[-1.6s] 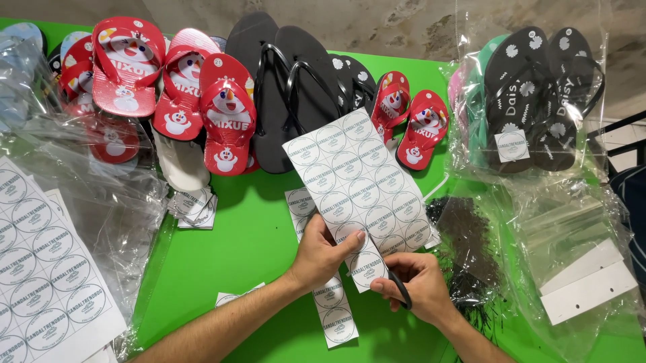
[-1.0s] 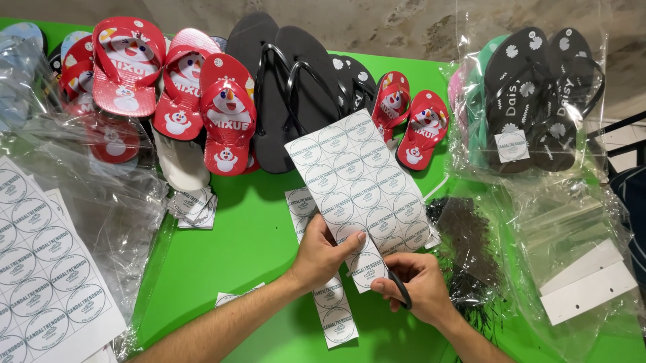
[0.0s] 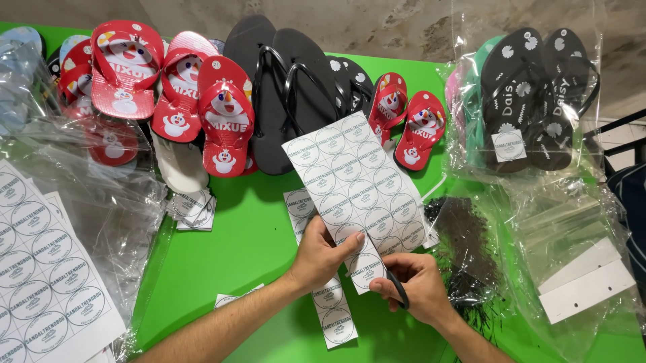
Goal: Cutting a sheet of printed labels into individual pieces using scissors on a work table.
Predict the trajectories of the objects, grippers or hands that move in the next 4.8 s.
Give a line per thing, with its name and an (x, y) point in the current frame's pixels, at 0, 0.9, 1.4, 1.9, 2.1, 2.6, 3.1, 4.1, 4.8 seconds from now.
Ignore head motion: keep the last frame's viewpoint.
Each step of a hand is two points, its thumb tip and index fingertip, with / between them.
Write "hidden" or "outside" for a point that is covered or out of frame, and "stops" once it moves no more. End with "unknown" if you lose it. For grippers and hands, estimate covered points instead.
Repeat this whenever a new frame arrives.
left hand: (361, 236)/(341, 232) (362, 237)/(346, 230) (363, 238)/(347, 228) (364, 239)/(354, 227) (366, 240)/(357, 228) (366, 241)/(357, 225) (367, 241)/(359, 227) (367, 241)/(358, 225) (362, 237)/(346, 229)

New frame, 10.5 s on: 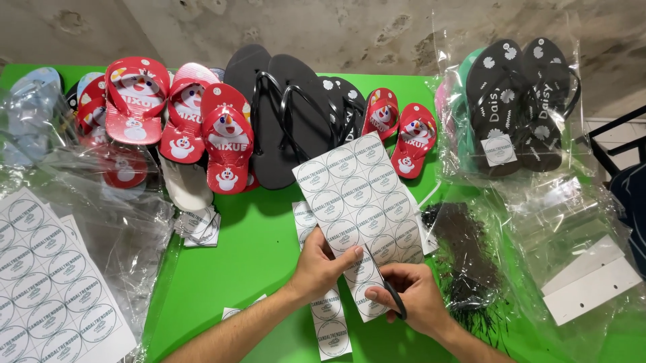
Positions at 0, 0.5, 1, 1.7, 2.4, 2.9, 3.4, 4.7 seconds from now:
left hand: (361, 248)/(351, 229) (364, 251)/(347, 241) (363, 250)/(352, 228) (364, 253)/(351, 230) (359, 247)/(345, 229) (361, 250)/(348, 230) stops

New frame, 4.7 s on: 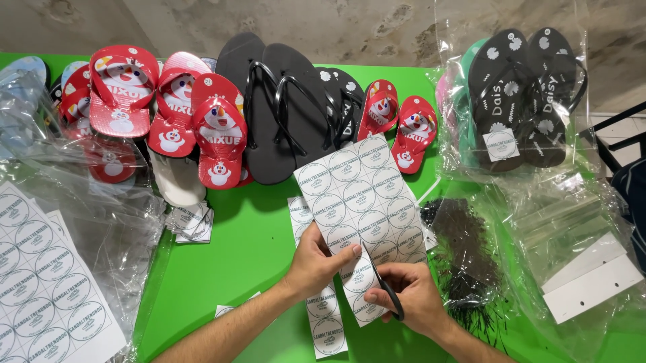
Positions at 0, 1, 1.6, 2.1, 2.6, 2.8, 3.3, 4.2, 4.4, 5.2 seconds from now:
left hand: (359, 247)/(348, 225) (360, 249)/(350, 232) (362, 252)/(356, 230) (361, 253)/(353, 236) (358, 245)/(354, 230) (358, 245)/(355, 230) (359, 246)/(355, 236) (359, 247)/(355, 240) (360, 248)/(355, 243) (358, 248)/(350, 236)

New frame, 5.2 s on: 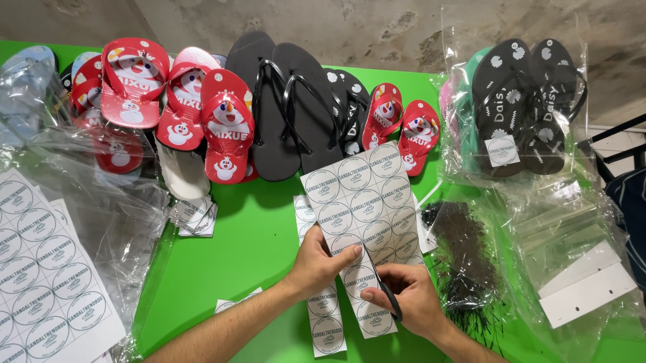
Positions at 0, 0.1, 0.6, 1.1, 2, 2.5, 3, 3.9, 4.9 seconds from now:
left hand: (361, 247)/(353, 235) (358, 247)/(342, 238) (360, 246)/(348, 249) (360, 247)/(348, 250) (360, 249)/(341, 256) (357, 247)/(336, 244) (358, 246)/(340, 246) (361, 246)/(355, 243) (362, 248)/(355, 248)

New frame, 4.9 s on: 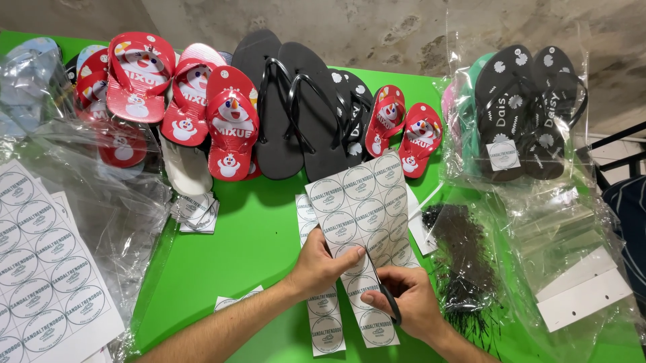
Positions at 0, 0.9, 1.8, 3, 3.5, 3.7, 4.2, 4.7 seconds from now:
left hand: (364, 248)/(358, 249) (360, 245)/(345, 248) (362, 246)/(358, 240) (363, 247)/(362, 238) (364, 249)/(364, 234) (365, 249)/(365, 234) (365, 249)/(365, 236) (368, 246)/(358, 242)

